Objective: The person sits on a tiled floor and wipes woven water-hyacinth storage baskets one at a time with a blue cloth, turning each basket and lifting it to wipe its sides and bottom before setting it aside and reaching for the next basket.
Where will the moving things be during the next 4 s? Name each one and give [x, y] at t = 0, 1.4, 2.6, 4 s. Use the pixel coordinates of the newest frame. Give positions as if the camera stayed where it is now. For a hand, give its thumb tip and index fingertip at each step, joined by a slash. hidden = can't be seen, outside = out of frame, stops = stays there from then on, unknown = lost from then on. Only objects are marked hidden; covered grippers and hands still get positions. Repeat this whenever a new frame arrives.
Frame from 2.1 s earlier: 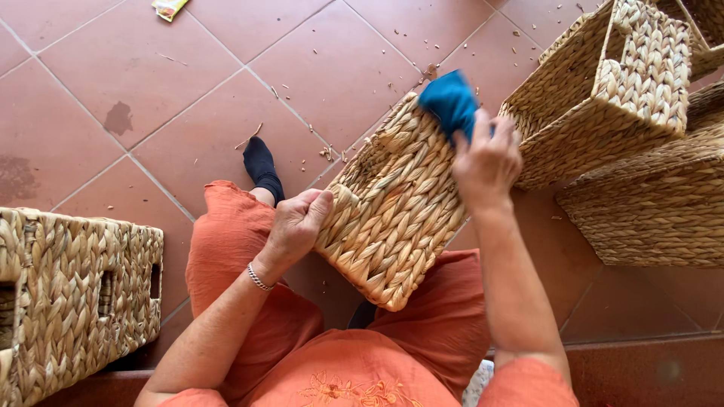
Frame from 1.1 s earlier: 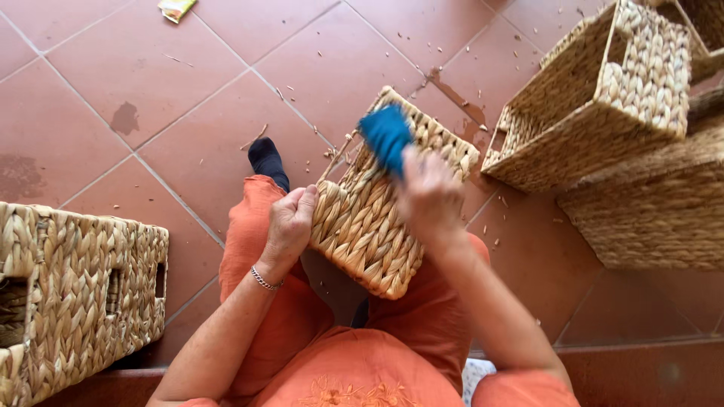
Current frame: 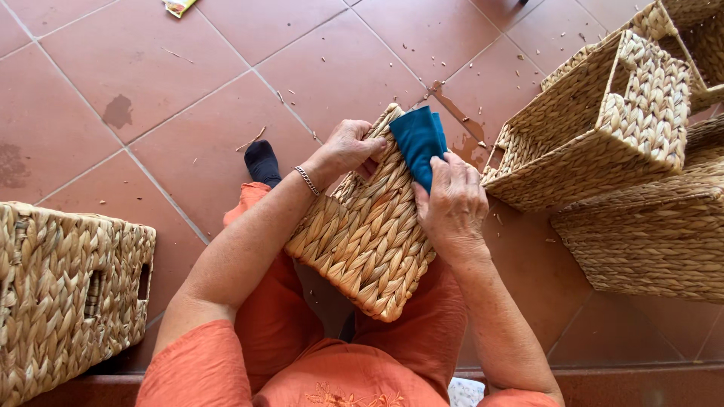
blue cloth: [420, 142] [372, 168] [378, 129] [443, 100]
woven water-hyacinth basket: [369, 220] [380, 202] [374, 202] [380, 202]
left hand: [386, 140]/[380, 150] [323, 194]/[339, 208] [311, 191]/[332, 205] [319, 196]/[336, 206]
right hand: [417, 186]/[437, 158] [392, 190]/[379, 167] [390, 154]/[386, 139] [442, 123]/[452, 99]

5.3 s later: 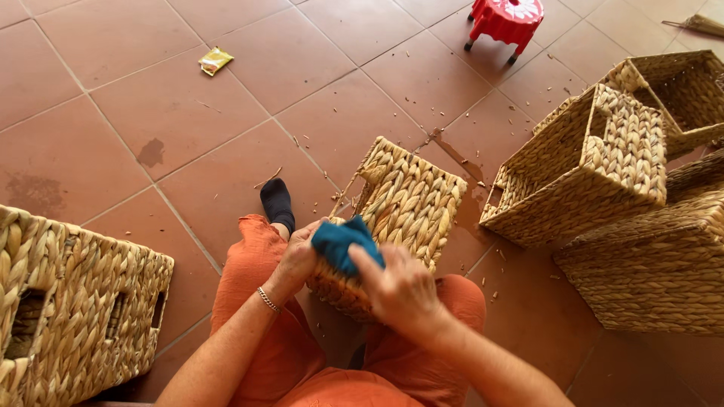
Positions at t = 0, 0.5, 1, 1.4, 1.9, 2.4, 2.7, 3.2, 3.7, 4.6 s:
blue cloth: [345, 244] [357, 195] [384, 162] [358, 226] [406, 153] [351, 253] [413, 153] [373, 242] [386, 221] [402, 210]
woven water-hyacinth basket: [390, 226] [382, 231] [383, 239] [386, 225] [377, 237] [392, 225] [378, 237] [388, 232] stops
left hand: [324, 222]/[342, 230] [303, 210]/[329, 229] [323, 222]/[333, 243] [326, 216]/[336, 237] [332, 226]/[348, 234] [332, 229]/[347, 235] [335, 229]/[347, 234] [336, 232]/[346, 241] stops
right hand: [371, 270]/[361, 248] [369, 222]/[366, 205] [399, 182]/[401, 160] [374, 253]/[367, 229] [414, 168]/[425, 145] [378, 279]/[369, 254] [416, 175]/[428, 152] [391, 274]/[391, 243] [397, 250]/[393, 227] [408, 244]/[401, 219]

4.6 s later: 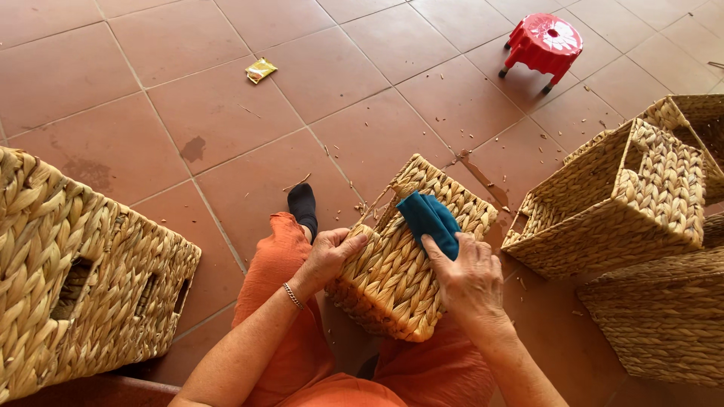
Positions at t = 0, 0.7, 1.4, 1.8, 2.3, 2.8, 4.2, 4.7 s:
blue cloth: [430, 223] [411, 254] [399, 282] [451, 168] [400, 225] [373, 248] [444, 159] [379, 231]
left hand: [362, 236]/[365, 249] [363, 239]/[373, 243] [356, 230]/[366, 243] [354, 231]/[366, 242] [358, 236]/[372, 244] [336, 222]/[358, 247] [348, 229]/[364, 234] [345, 225]/[368, 240]
right hand: [433, 257]/[428, 231] [428, 283]/[421, 267] [403, 322]/[401, 302] [447, 191]/[455, 175] [420, 251]/[414, 234] [389, 288]/[377, 271] [431, 178]/[437, 164] [397, 254]/[393, 241]

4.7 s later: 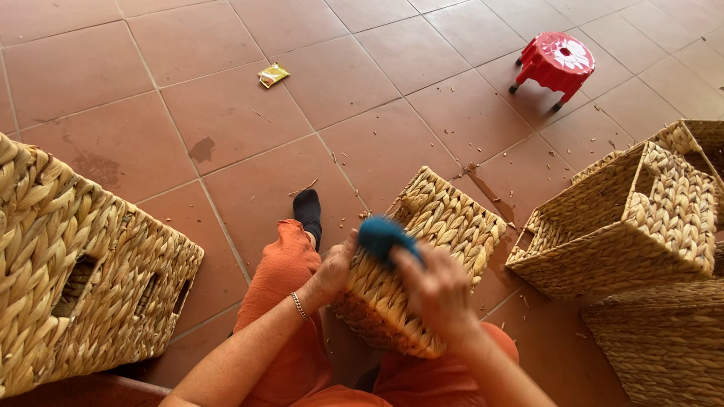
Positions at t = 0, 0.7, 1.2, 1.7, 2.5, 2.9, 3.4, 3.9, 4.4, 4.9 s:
blue cloth: [387, 240] [386, 279] [449, 184] [429, 223] [490, 223] [515, 259] [371, 318] [453, 227] [372, 317] [417, 234]
woven water-hyacinth basket: [421, 260] [423, 252] [410, 262] [415, 264] [406, 290] [426, 271] [410, 249] [413, 263] [420, 265] [412, 269]
left hand: [352, 232]/[374, 248] [363, 238]/[378, 249] [364, 241]/[376, 255] [367, 247]/[380, 259] [389, 223]/[390, 236] [372, 241]/[375, 262] [329, 289]/[342, 302] [348, 292]/[344, 312] [341, 300]/[344, 318] [334, 295]/[346, 311]
right hand: [404, 264]/[401, 251] [398, 321]/[387, 299] [441, 212]/[446, 199] [441, 251]/[441, 240] [505, 224]/[506, 210] [526, 290]/[538, 273] [370, 353]/[372, 329] [450, 244]/[462, 223] [393, 342]/[381, 324] [414, 255]/[413, 240]

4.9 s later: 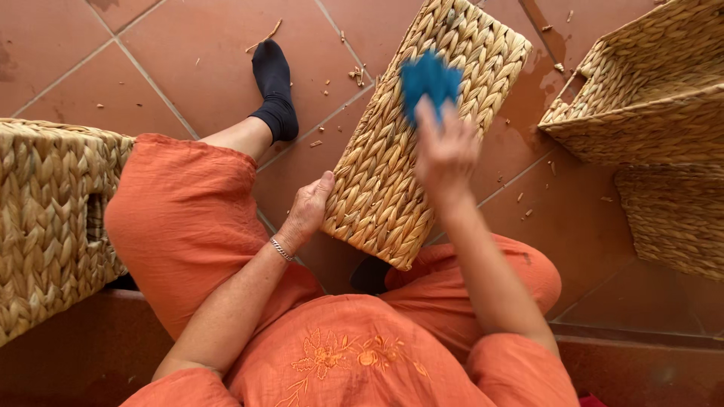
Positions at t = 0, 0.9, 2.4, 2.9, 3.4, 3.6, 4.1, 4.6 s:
blue cloth: [430, 87] [462, 100] hidden [431, 171] [434, 179] [436, 183] [481, 73] [385, 248]
woven water-hyacinth basket: [421, 133] [422, 133] [396, 123] [400, 113] [409, 114] [420, 121] [392, 148] [396, 148]
left hand: [324, 174]/[341, 188] [327, 178]/[335, 194] [337, 149]/[343, 160] [339, 150]/[345, 164] [342, 151]/[347, 167] [337, 170]/[348, 175] [315, 198]/[322, 206] [306, 194]/[310, 210]
right hand: [424, 120]/[423, 97] [454, 129]/[457, 106] unknown

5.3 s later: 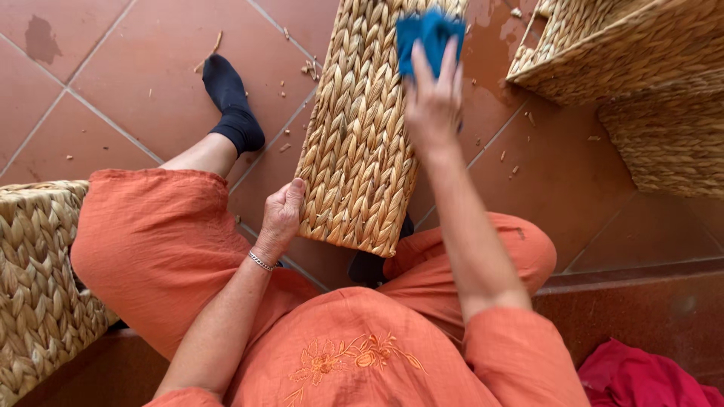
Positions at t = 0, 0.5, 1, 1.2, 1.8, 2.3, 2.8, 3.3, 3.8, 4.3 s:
blue cloth: [429, 44] [399, 145] [374, 124] [343, 198] [378, 2] [362, 176] [410, 94] [405, 88] [387, 177] outside
woven water-hyacinth basket: [376, 113] [384, 112] [388, 111] [393, 101] [392, 109] [382, 112] [363, 122] [352, 120] [356, 122] [359, 121]
left hand: [299, 179]/[311, 192] [306, 184]/[315, 198] [302, 172]/[327, 178] [299, 167]/[331, 184] [314, 173]/[327, 197] [307, 172]/[323, 191] [294, 166]/[313, 177] [286, 167]/[300, 185] [294, 156]/[310, 173] [301, 153]/[316, 166]
right hand: [403, 75]/[413, 34] [389, 175]/[390, 143] [371, 151]/[352, 125] [350, 218]/[325, 200] [365, 32]/outside [380, 206]/[355, 187] [383, 128]/[390, 86] [390, 114]/[390, 77] [369, 203]/[379, 169] [401, 20]/outside

